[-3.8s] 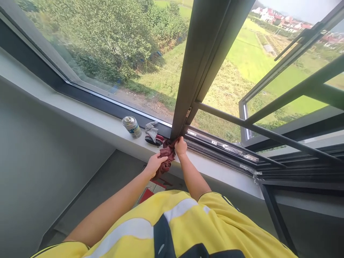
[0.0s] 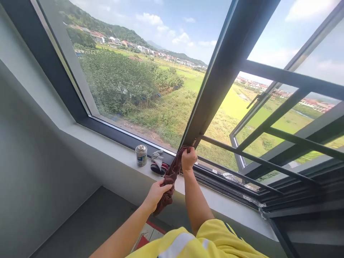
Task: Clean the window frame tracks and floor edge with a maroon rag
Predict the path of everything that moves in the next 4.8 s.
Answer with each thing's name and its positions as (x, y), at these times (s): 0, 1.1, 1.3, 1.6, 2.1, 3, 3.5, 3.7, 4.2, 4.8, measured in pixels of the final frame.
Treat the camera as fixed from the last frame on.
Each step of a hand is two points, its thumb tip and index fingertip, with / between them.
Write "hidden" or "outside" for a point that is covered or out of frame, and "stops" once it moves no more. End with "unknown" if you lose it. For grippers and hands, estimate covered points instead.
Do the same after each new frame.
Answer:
maroon rag: (169, 182) (180, 185) (180, 183) (177, 186) (178, 185) (177, 187) (176, 184) (178, 182) (178, 183) (180, 186)
left hand: (174, 184)/(174, 181) (184, 183)/(181, 180) (183, 182)/(179, 179) (186, 185)/(182, 182) (187, 185)/(182, 182) (184, 184)/(180, 181) (180, 180)/(177, 178) (181, 178)/(178, 177) (187, 178)/(183, 176) (186, 176)/(182, 173)
right hand: (187, 148)/(186, 150) (189, 154)/(188, 153) (189, 156)/(188, 152) (183, 168)/(181, 168) (187, 167)/(186, 167) (189, 157)/(188, 156) (190, 157)/(188, 156) (190, 158)/(188, 155) (186, 166)/(185, 166) (184, 167)/(185, 166)

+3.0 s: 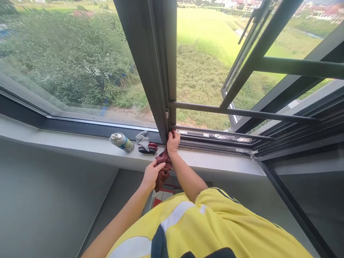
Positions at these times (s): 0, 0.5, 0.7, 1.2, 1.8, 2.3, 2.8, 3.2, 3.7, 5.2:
maroon rag: (163, 166) (162, 163) (163, 161) (166, 160) (168, 162) (177, 162) (185, 159) (206, 165) (214, 162) (214, 163)
left hand: (166, 163)/(165, 159) (162, 160)/(162, 157) (163, 158)/(162, 156) (170, 155)/(168, 153) (167, 155)/(166, 152) (175, 159)/(176, 156) (189, 155)/(188, 151) (206, 157)/(203, 154) (211, 158)/(212, 154) (214, 161)/(213, 158)
right hand: (172, 132)/(172, 131) (174, 131)/(172, 130) (172, 133)/(171, 130) (174, 140)/(173, 141) (172, 142)/(173, 140) (197, 143)/(197, 144) (197, 144)/(196, 142) (242, 151)/(239, 149) (252, 147)/(256, 147) (248, 147)/(248, 147)

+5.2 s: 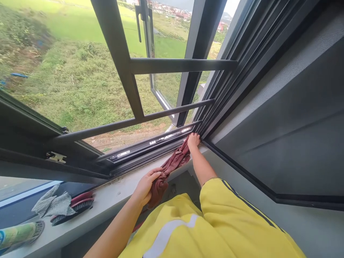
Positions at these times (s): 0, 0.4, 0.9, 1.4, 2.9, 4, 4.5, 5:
maroon rag: (169, 168) (170, 167) (171, 173) (157, 182) (99, 253) (111, 233) (136, 202) (160, 181)
left hand: (162, 173)/(162, 168) (162, 178)/(162, 173) (169, 174)/(169, 169) (154, 183)/(154, 178) outside outside (117, 221)/(120, 211) (141, 189)/(139, 179)
right hand: (191, 135)/(192, 135) (190, 137)/(188, 137) (179, 141)/(178, 141) (170, 145)/(169, 145) (119, 181)/(120, 178) (151, 159)/(152, 158) (174, 148)/(175, 147) (203, 144)/(202, 146)

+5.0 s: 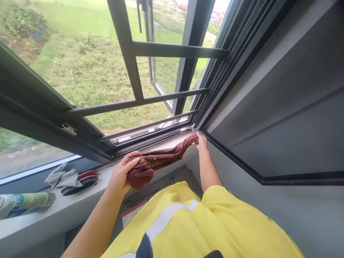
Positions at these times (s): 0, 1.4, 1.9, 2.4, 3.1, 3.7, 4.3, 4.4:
maroon rag: (157, 160) (172, 131) (165, 155) (164, 151) (169, 143) (171, 145) (171, 147) (170, 151)
left hand: (140, 158)/(138, 153) (165, 137)/(164, 134) (162, 147)/(163, 144) (160, 146)/(161, 143) (165, 144)/(164, 141) (162, 146)/(162, 139) (167, 144)/(167, 141) (167, 144)/(167, 142)
right hand: (198, 132)/(197, 134) (201, 100)/(202, 98) (194, 119)/(192, 118) unknown

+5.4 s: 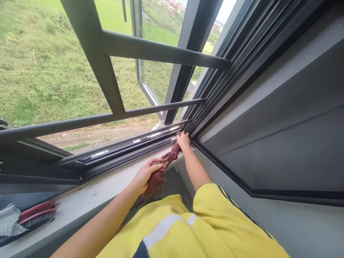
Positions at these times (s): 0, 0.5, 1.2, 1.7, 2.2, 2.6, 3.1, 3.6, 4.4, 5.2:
maroon rag: (162, 167) (160, 172) (152, 177) (142, 185) (135, 191) (160, 171) (158, 170) (156, 171) (153, 173) (157, 169)
left hand: (164, 164)/(162, 160) (160, 173)/(158, 166) (153, 173)/(153, 168) (138, 179)/(138, 173) (120, 201)/(125, 191) (156, 173)/(157, 167) (154, 172)/(155, 167) (149, 175)/(151, 170) (143, 181)/(145, 176) (148, 174)/(149, 169)
right hand: (179, 135)/(181, 133) (172, 140)/(171, 139) (156, 146)/(156, 144) (150, 147)/(150, 146) (157, 151)/(155, 152) (179, 138)/(179, 136) (180, 137)/(182, 134) (179, 137)/(181, 135) (180, 140)/(182, 140) (178, 141)/(177, 138)

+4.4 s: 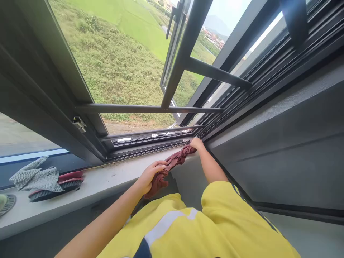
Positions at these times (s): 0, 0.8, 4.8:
maroon rag: (167, 166) (171, 163) (152, 181)
left hand: (167, 167)/(166, 163) (170, 162)/(170, 159) (154, 179)/(154, 175)
right hand: (192, 143)/(193, 142) (191, 142)/(189, 140) (161, 148)/(165, 147)

